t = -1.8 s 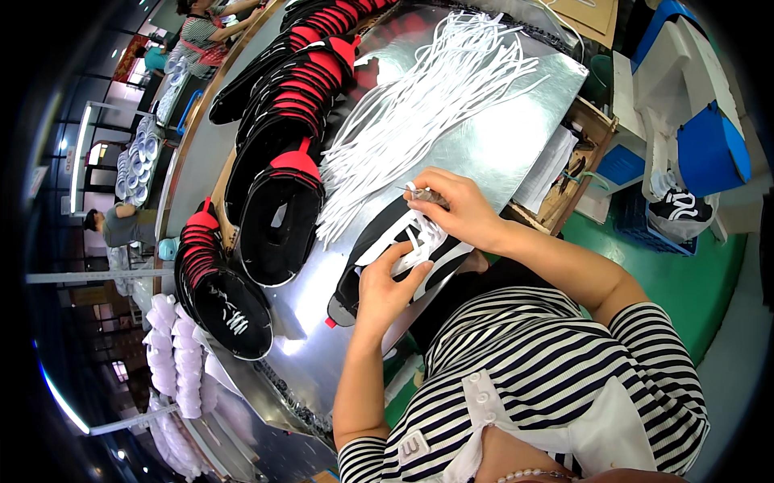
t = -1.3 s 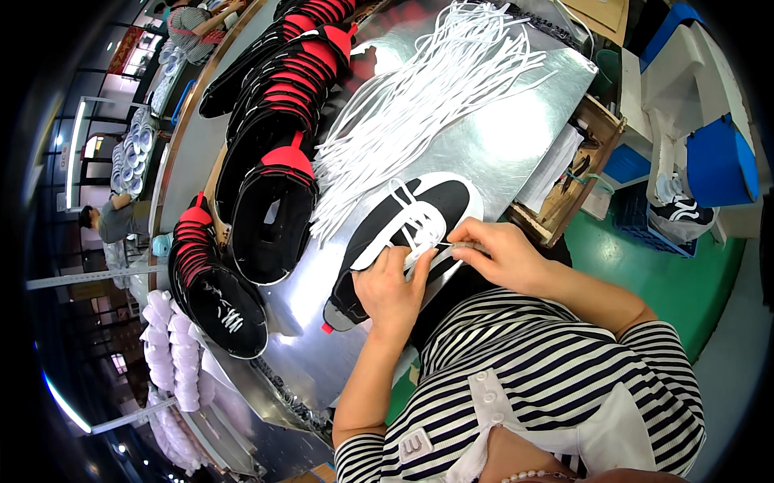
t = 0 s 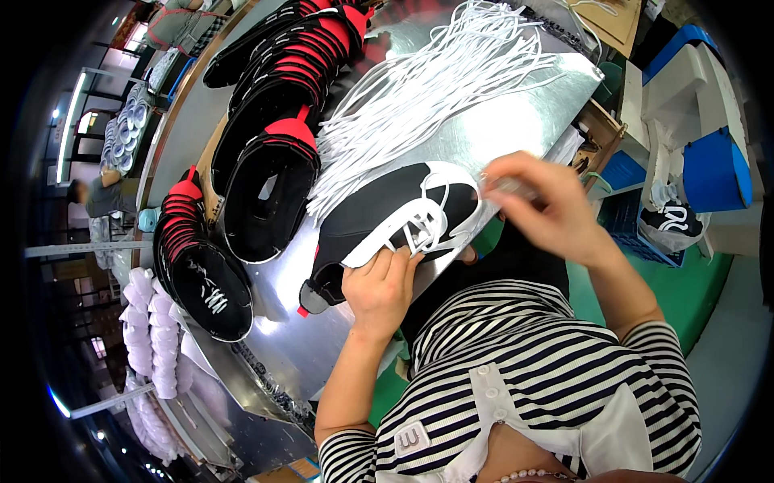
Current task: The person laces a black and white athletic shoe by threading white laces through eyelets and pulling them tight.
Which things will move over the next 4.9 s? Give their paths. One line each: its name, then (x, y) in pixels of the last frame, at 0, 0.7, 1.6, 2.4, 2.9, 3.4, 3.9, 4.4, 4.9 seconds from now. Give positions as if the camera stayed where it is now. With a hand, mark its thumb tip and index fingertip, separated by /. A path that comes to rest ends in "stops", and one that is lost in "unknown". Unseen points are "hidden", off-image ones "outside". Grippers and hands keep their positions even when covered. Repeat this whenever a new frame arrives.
black and white shoe upper: (393, 229) (382, 231) (381, 247) (381, 247) (383, 249) (386, 246) (395, 232) (395, 222) (388, 233)
white shoelace: (431, 217) (426, 238) (411, 238) (415, 244) (410, 241) (407, 244) (392, 236) (394, 224) (406, 221)
small metal lacing hook: (505, 186) (415, 206) (401, 199) (413, 215) (420, 202) (423, 237) (426, 278) (429, 323) (453, 233)
left hand: (415, 257)/(405, 255) (423, 257)/(415, 251) (390, 231)/(361, 219) (394, 241)/(367, 223) (382, 251)/(360, 229) (391, 245)/(367, 219) (364, 224)/(358, 210) (370, 208)/(365, 198) (392, 263)/(368, 241)
right hand: (497, 198)/(484, 180) (409, 222)/(400, 208) (394, 215)/(392, 208) (409, 222)/(412, 209) (421, 208)/(423, 198) (424, 231)/(409, 220) (416, 328)/(407, 331) (419, 329)/(408, 328) (433, 247)/(433, 240)

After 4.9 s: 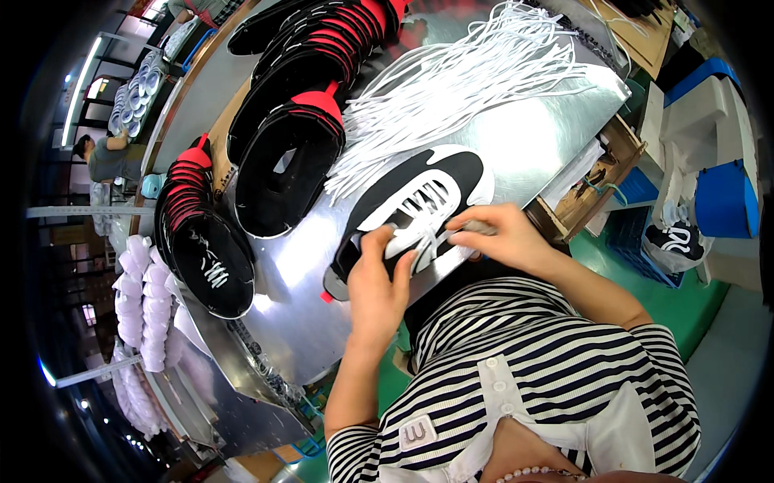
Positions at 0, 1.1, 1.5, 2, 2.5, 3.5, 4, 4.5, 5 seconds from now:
black and white shoe upper: (409, 221) (409, 216) (418, 223) (410, 233) (415, 224) (431, 220) (432, 221) (433, 224) (433, 216)
white shoelace: (427, 210) (424, 201) (441, 214) (436, 216) (434, 225) (446, 211) (453, 211) (455, 216) (457, 209)
small metal lacing hook: (474, 227) (467, 192) (464, 179) (458, 181) (431, 207) (460, 179) (474, 166) (479, 177) (476, 174)
left hand: (409, 252)/(388, 228) (428, 243)/(417, 231) (439, 247)/(431, 233) (408, 251)/(379, 227) (417, 237)/(393, 205) (419, 214)/(407, 190) (418, 221)/(411, 193) (428, 243)/(397, 205) (419, 219)/(400, 193)
right hand: (454, 239)/(452, 232) (431, 232)/(444, 227) (448, 190)/(447, 177) (437, 191)/(431, 180) (436, 216)/(430, 202) (471, 231)/(464, 222) (458, 177)/(454, 169) (461, 185)/(456, 179) (469, 182)/(470, 175)

